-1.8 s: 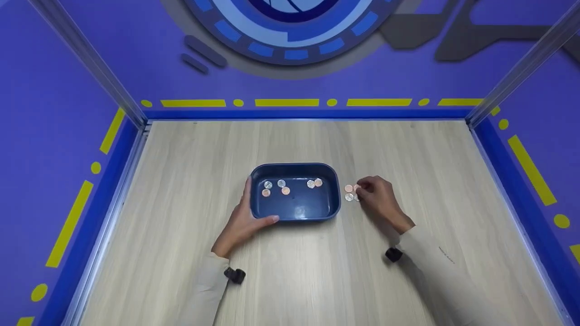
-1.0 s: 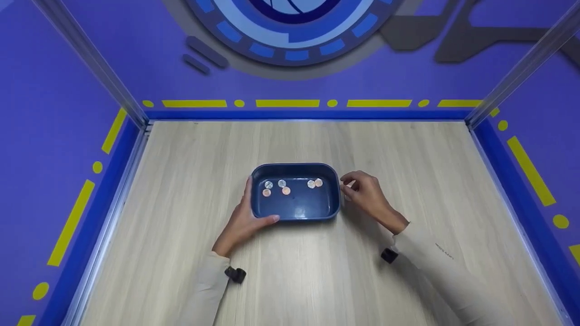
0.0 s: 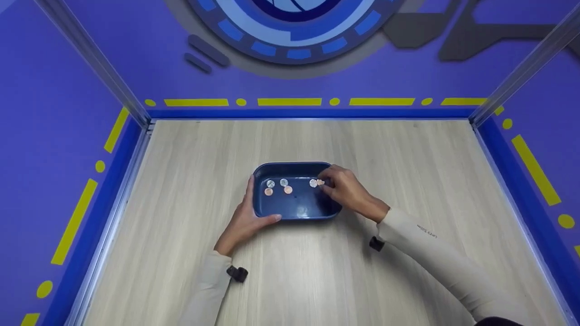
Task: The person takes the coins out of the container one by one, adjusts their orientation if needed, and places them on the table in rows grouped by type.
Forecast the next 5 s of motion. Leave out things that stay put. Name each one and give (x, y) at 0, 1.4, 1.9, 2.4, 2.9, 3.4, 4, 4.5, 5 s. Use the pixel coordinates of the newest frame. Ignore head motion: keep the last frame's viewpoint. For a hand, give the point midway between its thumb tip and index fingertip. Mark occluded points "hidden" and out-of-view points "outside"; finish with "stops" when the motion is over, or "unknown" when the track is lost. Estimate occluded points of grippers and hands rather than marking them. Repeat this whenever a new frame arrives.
silver coin: (314, 183) (312, 183) (301, 193) (300, 193) (312, 191) (326, 188) (345, 188) (361, 192) (368, 196)
right hand: (323, 187) (319, 192) (305, 197) (305, 197) (309, 197) (330, 192) (349, 191) (365, 195) (374, 198)

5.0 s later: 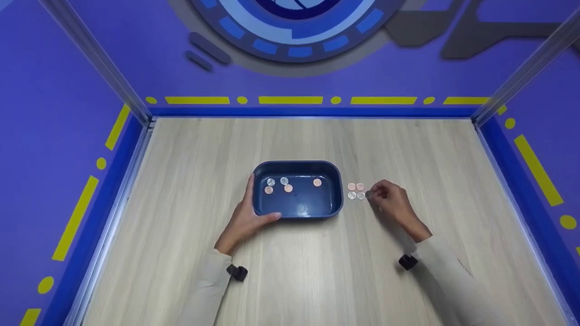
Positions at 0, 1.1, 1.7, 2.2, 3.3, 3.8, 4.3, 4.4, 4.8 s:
copper coin: (317, 182) (317, 182) (317, 182) (317, 182) hidden (304, 187) (305, 186) (305, 187) hidden
right hand: (374, 198) (370, 197) (346, 188) (328, 189) (305, 196) (308, 189) (309, 189) (310, 190) (306, 192)

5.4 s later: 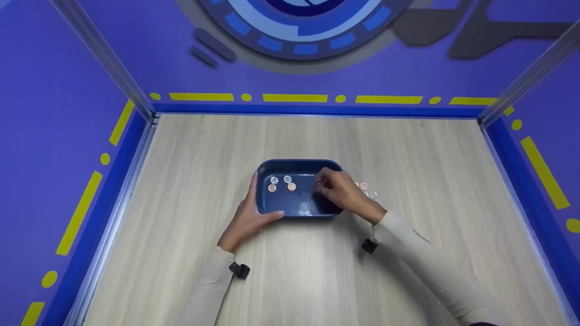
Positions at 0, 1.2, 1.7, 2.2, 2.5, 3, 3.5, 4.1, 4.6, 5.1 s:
copper coin: hidden (355, 186) (376, 187) stops
right hand: (320, 189) (359, 185) (379, 190) (379, 191) (377, 189) (377, 190) (376, 187) (358, 184) (336, 183) (315, 184)

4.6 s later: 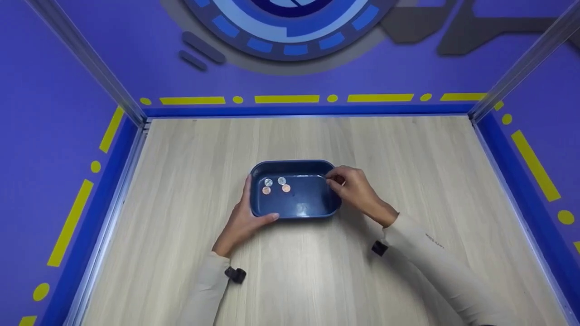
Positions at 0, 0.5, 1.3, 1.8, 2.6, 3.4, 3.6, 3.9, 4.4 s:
copper coin: (286, 188) (286, 188) (286, 188) (285, 188) hidden hidden (322, 184) (331, 183) (346, 181)
right hand: (330, 183) (309, 184) (292, 193) (289, 191) (295, 194) (320, 188) (326, 186) (335, 185) (350, 185)

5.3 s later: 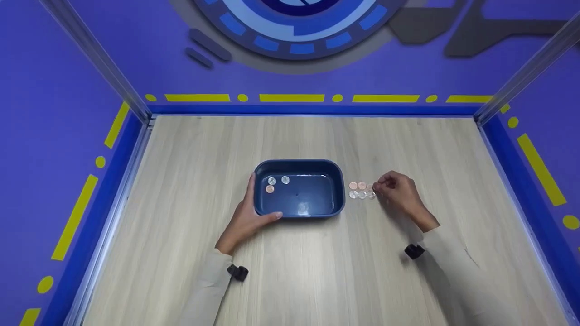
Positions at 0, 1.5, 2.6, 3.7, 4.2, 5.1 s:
right hand: (379, 189) (368, 184) (321, 179) (295, 187) (289, 187) (291, 195)

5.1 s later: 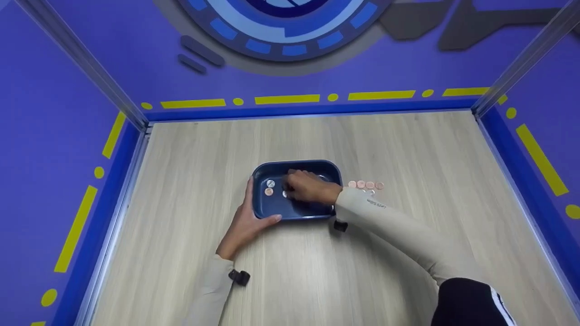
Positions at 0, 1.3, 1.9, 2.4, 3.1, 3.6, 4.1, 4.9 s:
silver coin: (285, 193) hidden hidden (332, 189) (342, 190) (352, 191) (365, 192) (378, 192)
right hand: (291, 197) (303, 198) (323, 193) (335, 191) (346, 192) (354, 194) (369, 195) (382, 194)

